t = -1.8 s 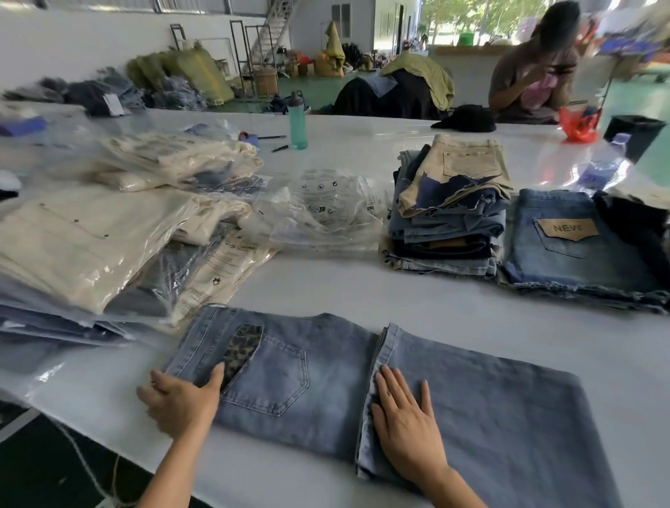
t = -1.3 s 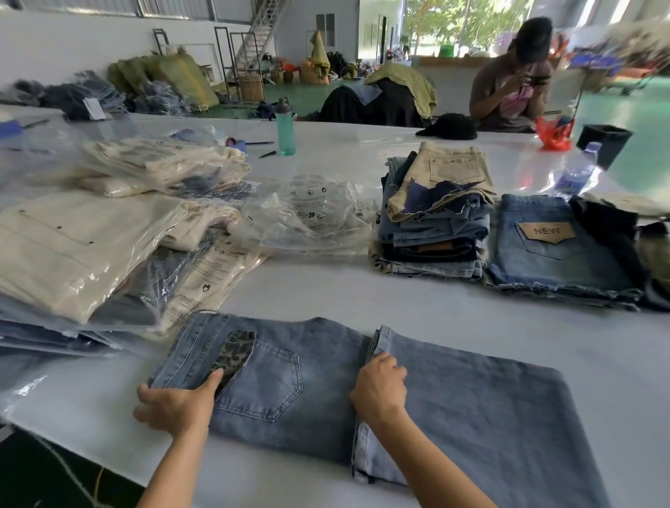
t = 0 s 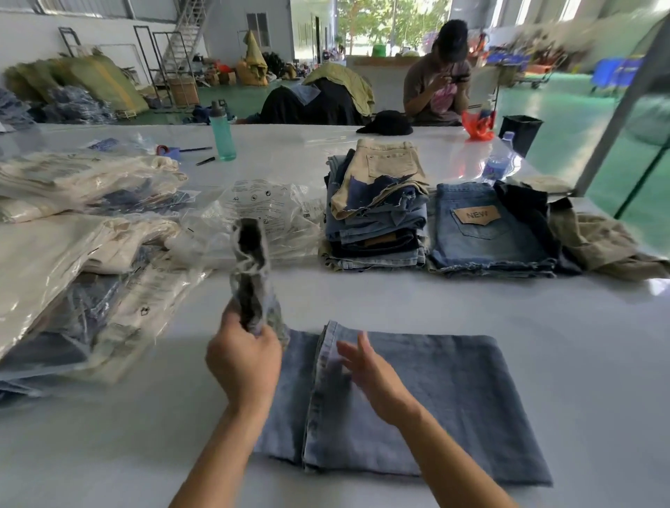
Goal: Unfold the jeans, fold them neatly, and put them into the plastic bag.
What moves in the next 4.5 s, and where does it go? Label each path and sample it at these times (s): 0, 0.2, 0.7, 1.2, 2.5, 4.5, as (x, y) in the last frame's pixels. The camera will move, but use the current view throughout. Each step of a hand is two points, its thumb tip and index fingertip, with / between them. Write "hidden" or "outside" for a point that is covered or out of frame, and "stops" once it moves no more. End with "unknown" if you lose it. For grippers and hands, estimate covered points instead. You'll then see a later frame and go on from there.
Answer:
blue jeans with camouflage pocket flap: (361, 398) (396, 391) (419, 407) (420, 409) (415, 408) (479, 421)
left hand: (254, 324)/(245, 300) (432, 436)/(438, 382) (376, 392)/(355, 354) (380, 395)/(360, 350) (363, 393)/(351, 355) (236, 263)/(228, 269)
right hand: (355, 333)/(334, 342) (441, 304)/(402, 320) (492, 401)/(490, 389) (471, 348)/(492, 360) (400, 349)/(414, 329) (445, 339)/(464, 343)

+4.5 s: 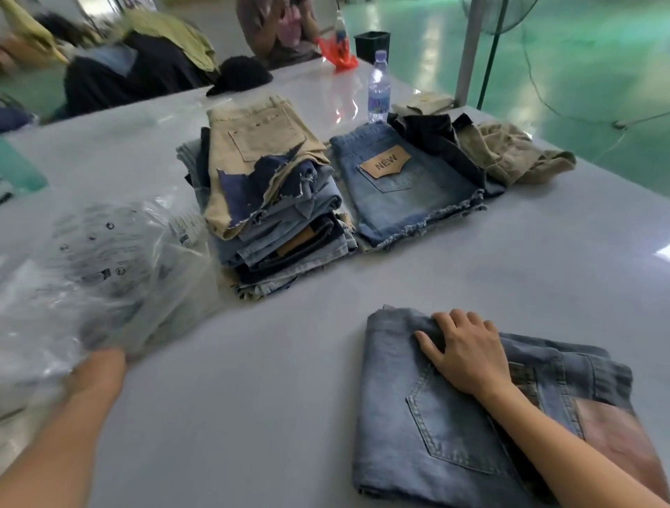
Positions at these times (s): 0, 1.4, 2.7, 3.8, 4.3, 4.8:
blue jeans with camouflage pocket flap: (492, 419) (481, 394) (544, 400) (492, 464) outside (359, 481)
clear printed plastic bag: (47, 330) outside outside outside outside outside
left hand: (107, 355)/(99, 367) outside/(290, 493) (331, 481)/(312, 449) (410, 470)/(393, 384) (421, 506)/(411, 400) outside/(432, 417)
right hand: (419, 337)/(437, 328) (440, 352)/(443, 318) (541, 421)/(510, 358) (473, 501)/(425, 443) (411, 497)/(398, 480) (474, 439)/(476, 436)

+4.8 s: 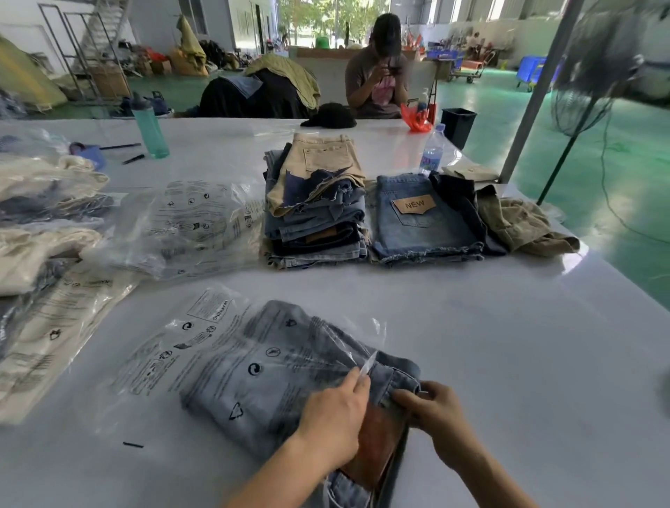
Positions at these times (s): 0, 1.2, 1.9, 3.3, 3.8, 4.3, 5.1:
blue jeans with camouflage pocket flap: (301, 393) (232, 376) (254, 373) (274, 360) (261, 383) (231, 403) (254, 388)
clear printed plastic bag: (241, 377) (240, 378) (257, 376) (268, 364) (261, 383) (231, 403) (254, 388)
left hand: (342, 413)/(365, 361) (376, 435)/(386, 418) (365, 280)/(371, 273) outside/(324, 467) (220, 385)/(192, 390) (275, 431)/(222, 367) (234, 385)/(220, 361)
right hand: (392, 395)/(396, 398) (372, 338)/(375, 341) (374, 302)/(374, 304) (340, 326)/(354, 305) (301, 382)/(322, 358) (253, 415)/(237, 390) (306, 375)/(303, 372)

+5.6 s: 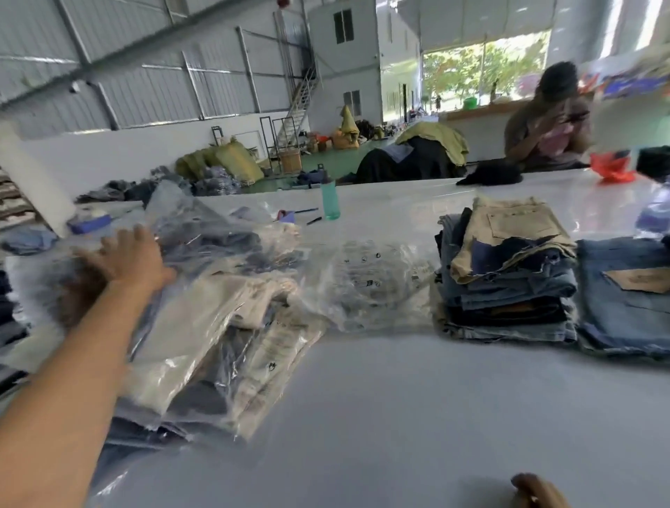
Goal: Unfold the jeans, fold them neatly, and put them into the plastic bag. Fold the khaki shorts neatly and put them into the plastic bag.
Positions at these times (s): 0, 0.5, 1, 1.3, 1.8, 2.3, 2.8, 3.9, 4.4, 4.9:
blue jeans with camouflage pocket flap: (136, 257) hidden hidden hidden hidden (242, 272) stops
clear printed plastic bag: (136, 257) hidden hidden hidden hidden (242, 272) stops
khaki shorts with navy patch: (510, 237) (510, 237) (510, 237) (510, 237) (510, 237) (503, 236) (589, 490) outside outside (576, 491)
left hand: (180, 277)/(137, 236) (508, 488)/(489, 474) (500, 470)/(487, 454) (496, 445)/(489, 429) (493, 441)/(502, 421) (479, 430)/(479, 424) (473, 440)/(465, 426) outside/(493, 477) outside (476, 324)/(470, 331)

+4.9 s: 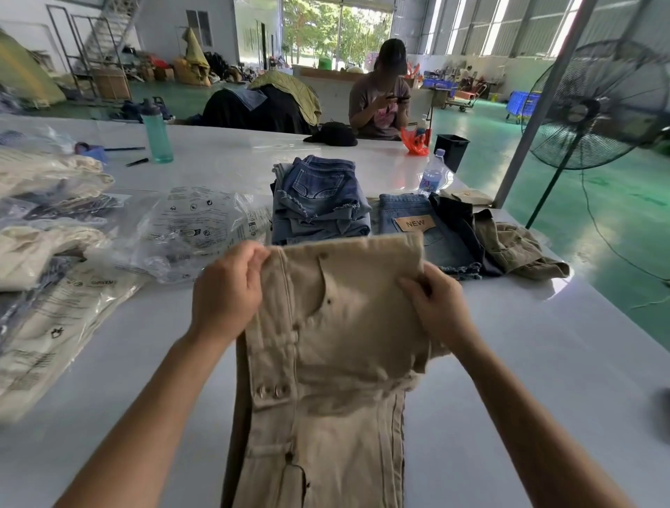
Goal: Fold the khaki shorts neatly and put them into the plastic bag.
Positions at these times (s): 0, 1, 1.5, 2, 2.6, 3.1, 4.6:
khaki shorts with navy patch: (330, 367) (339, 401) (331, 391) (319, 394) (310, 413) (363, 415) (387, 412)
left hand: (262, 248)/(262, 256) (271, 394)/(262, 410) (276, 396)/(269, 408) (282, 453)/(267, 429) (305, 429)/(290, 418) (342, 485)/(332, 434) (314, 412)/(305, 408)
right hand: (399, 280)/(408, 286) (404, 374)/(400, 380) (289, 350)/(266, 356) (338, 323)/(341, 299) (392, 391)/(409, 399) (447, 379)/(468, 385) (475, 401)/(484, 405)

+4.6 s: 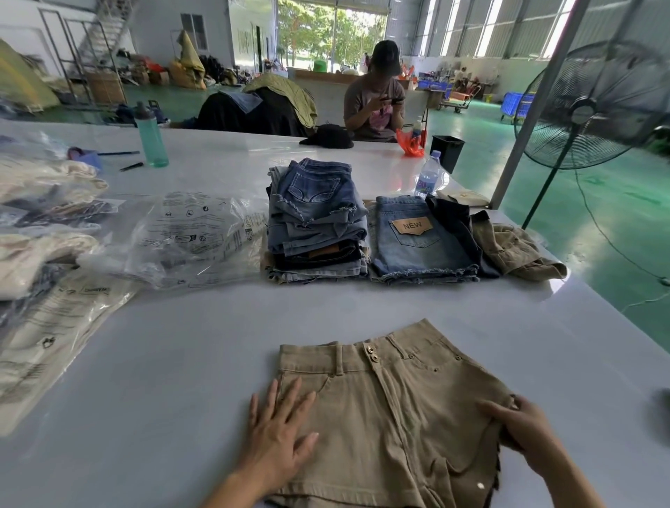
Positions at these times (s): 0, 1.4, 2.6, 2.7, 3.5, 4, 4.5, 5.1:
khaki shorts with navy patch: (387, 419) (330, 423) (416, 420) (416, 424) (417, 424) (408, 424) (413, 427) (418, 427)
left hand: (313, 421)/(304, 416) (259, 407)/(266, 399) (300, 399)/(308, 398) (301, 407)/(308, 402) (326, 406)/(325, 389) (320, 402)/(321, 390) (340, 412)/(323, 387) (377, 403)/(356, 364)
right hand: (476, 406)/(485, 410) (284, 494)/(276, 451) (317, 451)/(326, 423) (327, 446)/(332, 430) (327, 382)/(323, 357) (450, 386)/(465, 386) (502, 362)/(508, 373) (487, 365)/(491, 375)

